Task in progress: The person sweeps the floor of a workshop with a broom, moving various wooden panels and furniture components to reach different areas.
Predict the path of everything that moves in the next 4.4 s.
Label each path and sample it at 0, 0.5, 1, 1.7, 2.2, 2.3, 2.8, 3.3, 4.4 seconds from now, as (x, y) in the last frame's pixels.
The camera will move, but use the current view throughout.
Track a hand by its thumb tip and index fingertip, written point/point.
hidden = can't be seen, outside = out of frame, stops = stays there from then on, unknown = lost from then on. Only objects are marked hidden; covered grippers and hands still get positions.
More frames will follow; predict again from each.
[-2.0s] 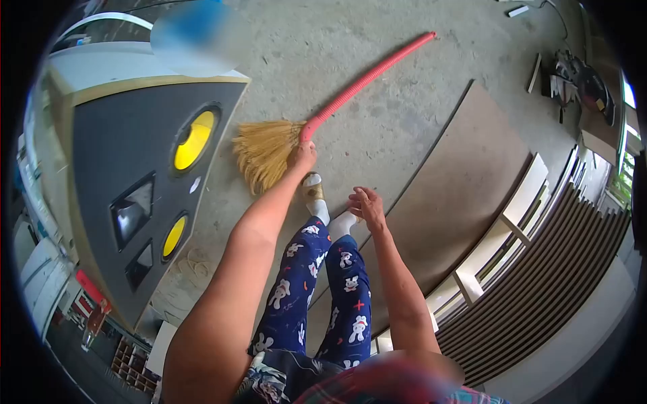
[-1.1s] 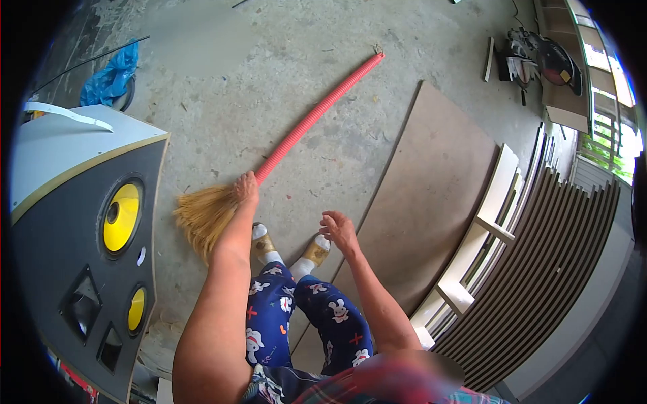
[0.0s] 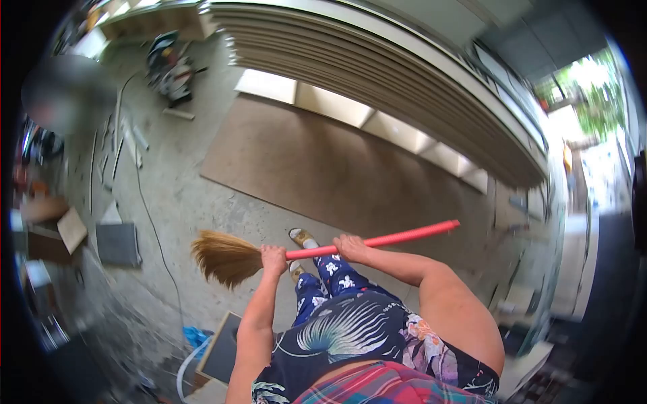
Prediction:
straw broom with red handle: (323, 250) (367, 304) (444, 287) (503, 301) (463, 311) (496, 308) (524, 302) (529, 283) (530, 306)
left hand: (281, 259)/(283, 255) (311, 276)/(315, 267) (419, 286)/(419, 277) (437, 256)/(433, 252) (507, 285)/(502, 284) (516, 294)/(509, 294) (525, 306)/(523, 305) (531, 290)/(530, 289) (533, 309)/(531, 308)
right hand: (340, 250)/(340, 245) (389, 321)/(387, 310) (438, 309)/(433, 308) (494, 305)/(494, 306) (468, 307)/(464, 306) (499, 303)/(497, 303) (518, 299)/(517, 299) (523, 281)/(522, 281) (525, 302)/(524, 304)

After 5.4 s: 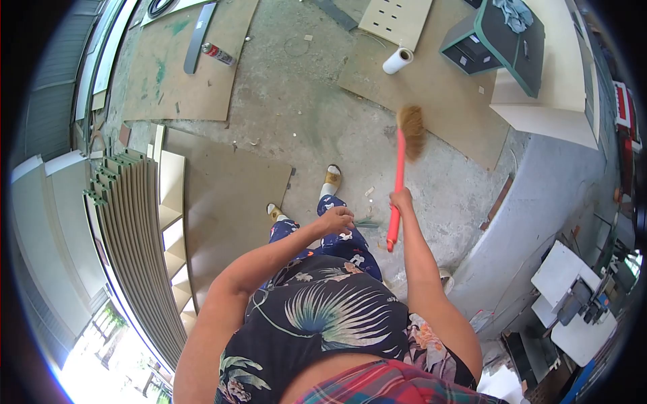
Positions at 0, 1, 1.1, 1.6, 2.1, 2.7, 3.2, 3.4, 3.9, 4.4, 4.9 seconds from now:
straw broom with red handle: (400, 170) (302, 129) (283, 157) (300, 124) (291, 184) (232, 211) (228, 143) (228, 180) (264, 87) (313, 31) (340, 44)
left hand: (351, 218)/(353, 217) (305, 181)/(314, 183) (307, 176)/(319, 180) (312, 176)/(319, 176) (309, 208)/(316, 206) (289, 229)/(291, 229) (244, 210)/(251, 208) (241, 203)/(247, 201) (264, 129)/(273, 126) (286, 102)/(293, 103) (297, 89)/(303, 91)
right hand: (393, 195)/(394, 194) (328, 168)/(328, 164) (324, 190)/(321, 184) (324, 144)/(325, 137) (323, 195)/(322, 188) (258, 219)/(259, 214) (245, 165)/(247, 157) (253, 192)/(256, 186) (296, 108)/(296, 100) (332, 47)/(334, 40) (369, 55)/(366, 52)

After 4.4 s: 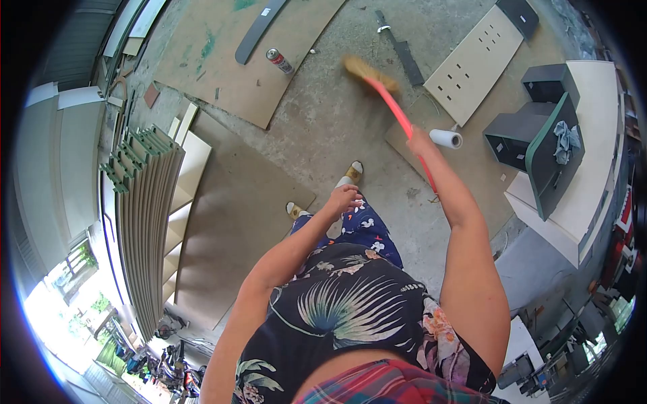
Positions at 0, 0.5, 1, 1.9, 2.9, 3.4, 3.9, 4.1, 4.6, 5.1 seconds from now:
straw broom with red handle: (398, 114) (414, 134) (410, 156) (402, 89) (359, 25) (388, 36) outside outside outside outside
left hand: (355, 192)/(358, 189) (369, 184)/(371, 182) (372, 180)/(374, 177) (359, 141)/(363, 142) (355, 53)/(359, 65) (442, 40)/(436, 41) (427, 30)/(416, 27) (428, 12)/(426, 15) (428, 1)/(426, 6) (440, 16)/(437, 21)
right hand: (409, 143)/(413, 132) (435, 161)/(433, 154) (437, 195)/(436, 188) (402, 106)/(401, 111) (369, 39)/(371, 41) (410, 56)/(410, 58) outside outside outside outside

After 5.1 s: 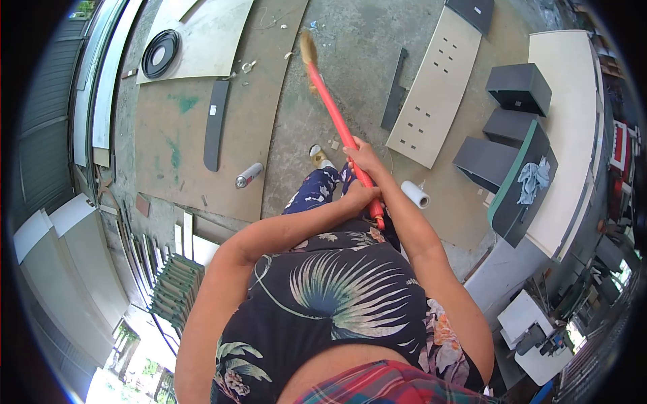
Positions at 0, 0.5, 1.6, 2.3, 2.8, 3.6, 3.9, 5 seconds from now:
straw broom with red handle: (335, 114) (377, 161) (350, 109) (348, 182) (391, 79) (384, 151) (390, 116) (334, 108)
left hand: (383, 192)/(381, 190) (348, 197)/(345, 196) (360, 151)/(354, 135) (419, 186)/(413, 190) (411, 156)/(410, 157) (413, 180)/(413, 185) (418, 183)/(416, 188) (383, 162)/(381, 162)
right hand: (345, 148)/(346, 141) (359, 164)/(356, 167) (344, 124)/(343, 128) (380, 192)/(374, 185) (411, 98)/(412, 96) (425, 158)/(420, 150) (430, 155)/(426, 139) (346, 126)/(346, 120)

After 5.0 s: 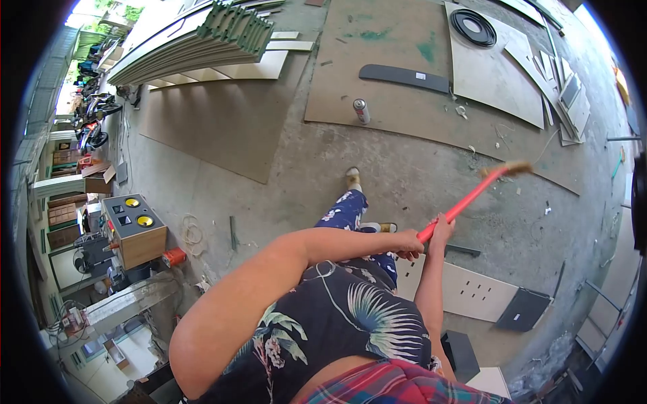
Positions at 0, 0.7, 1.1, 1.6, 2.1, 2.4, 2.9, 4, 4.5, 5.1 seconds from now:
straw broom with red handle: (461, 205) (292, 85) (305, 64) (379, 74) (424, 72) (489, 119) (443, 74) (459, 164) (408, 177) (487, 202)
left hand: (421, 252)/(419, 250) (317, 110)/(317, 112) (288, 98)/(288, 99) (366, 94)/(364, 96) (443, 113)/(441, 116) (468, 146)/(465, 147) (461, 130)/(451, 120) (449, 211)/(447, 212) (449, 222)/(443, 231) (473, 237)/(466, 240)
right hand: (441, 214)/(445, 214) (297, 103)/(300, 104) (295, 89)/(301, 89) (372, 87)/(374, 90) (422, 93)/(424, 96) (468, 129)/(469, 133) (440, 102)/(441, 102) (444, 180)/(447, 181) (422, 214)/(418, 210) (489, 240)/(487, 233)

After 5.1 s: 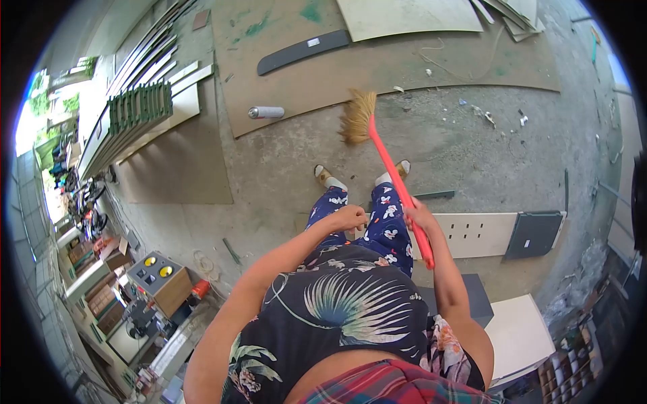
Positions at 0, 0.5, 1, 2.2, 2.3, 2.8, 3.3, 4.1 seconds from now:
straw broom with red handle: (389, 166) (411, 159) (484, 165) (476, 219) (498, 216) (481, 223) (472, 135) (478, 75)
left hand: (367, 219)/(363, 223) (396, 213)/(390, 216) (427, 207)/(422, 208) (430, 211)/(425, 212) (427, 211)/(422, 212) (435, 215)/(429, 216) (483, 216)/(472, 216) (466, 115)/(463, 111)
right hand: (403, 210)/(401, 201) (421, 189)/(420, 186) (473, 203)/(476, 194) (472, 254)/(472, 248) (487, 246)/(489, 241) (474, 260)/(476, 251) (468, 184)/(470, 166) (456, 95)/(459, 96)

